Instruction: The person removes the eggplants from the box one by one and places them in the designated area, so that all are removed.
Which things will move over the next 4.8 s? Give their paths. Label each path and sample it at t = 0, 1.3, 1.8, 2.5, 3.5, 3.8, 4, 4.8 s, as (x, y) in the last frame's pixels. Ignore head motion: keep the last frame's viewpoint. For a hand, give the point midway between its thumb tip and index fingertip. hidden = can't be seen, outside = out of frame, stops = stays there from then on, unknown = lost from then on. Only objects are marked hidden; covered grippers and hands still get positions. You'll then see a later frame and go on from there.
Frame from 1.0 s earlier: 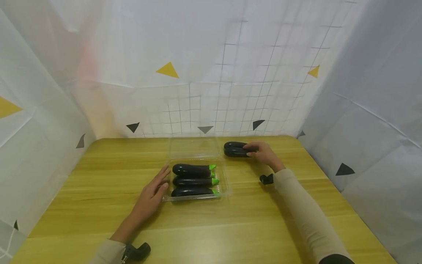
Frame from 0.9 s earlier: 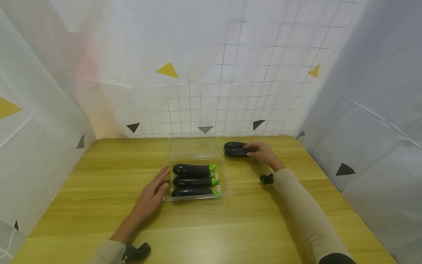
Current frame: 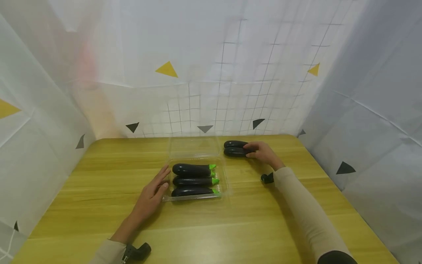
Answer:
right hand: (249, 151) (252, 149) (250, 142) (242, 139) (225, 143) (219, 147) (215, 150) (210, 153)

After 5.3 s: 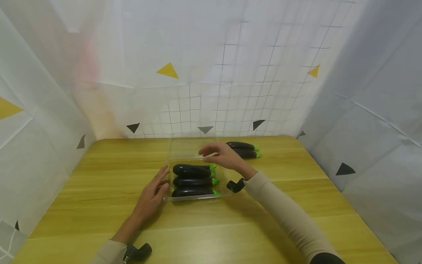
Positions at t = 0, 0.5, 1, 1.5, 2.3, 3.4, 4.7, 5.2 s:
dark purple eggplant with green stem: (193, 171) (193, 171) (193, 171) (192, 171) (190, 169) (194, 162) (208, 156) (212, 154)
right hand: (205, 156) (200, 161) (196, 165) (195, 167) (194, 166) (198, 160) (213, 154) (218, 153)

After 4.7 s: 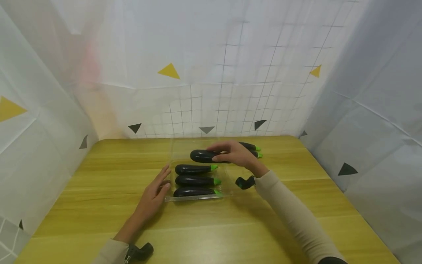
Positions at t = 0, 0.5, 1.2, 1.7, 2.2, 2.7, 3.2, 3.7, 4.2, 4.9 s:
dark purple eggplant with green stem: (209, 157) (214, 155) (222, 154) (227, 155) (232, 153) (237, 153) (241, 155) (243, 156) (244, 158) (244, 162)
right hand: (214, 155) (219, 153) (227, 152) (232, 153) (237, 151) (242, 151) (247, 153) (249, 154) (249, 156) (248, 160)

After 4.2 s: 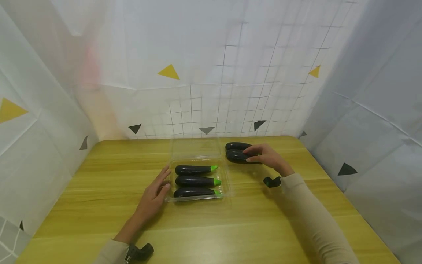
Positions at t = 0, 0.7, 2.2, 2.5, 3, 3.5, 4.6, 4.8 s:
right hand: (249, 156) (248, 160) (249, 160) (250, 159) (246, 154) (239, 148) (217, 149) (213, 151)

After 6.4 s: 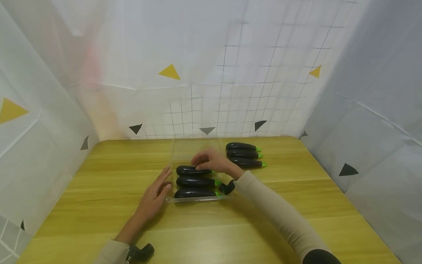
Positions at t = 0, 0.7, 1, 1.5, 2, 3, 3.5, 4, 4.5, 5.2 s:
dark purple eggplant with green stem: (195, 171) (194, 173) (194, 173) (194, 170) (196, 167) (204, 162) (207, 161) (213, 160) (221, 159) (231, 161)
right hand: (198, 166) (196, 172) (196, 171) (197, 168) (198, 165) (208, 159) (210, 158) (217, 157) (225, 157) (235, 159)

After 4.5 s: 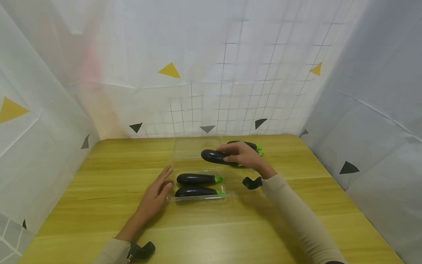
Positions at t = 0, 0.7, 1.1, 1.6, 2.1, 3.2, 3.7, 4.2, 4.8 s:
dark purple eggplant with green stem: (221, 158) (232, 160) (238, 161) (246, 162) (248, 164) (250, 170) stops
right hand: (225, 155) (236, 157) (243, 159) (250, 160) (254, 163) (255, 168) (256, 169) (252, 160) (224, 153)

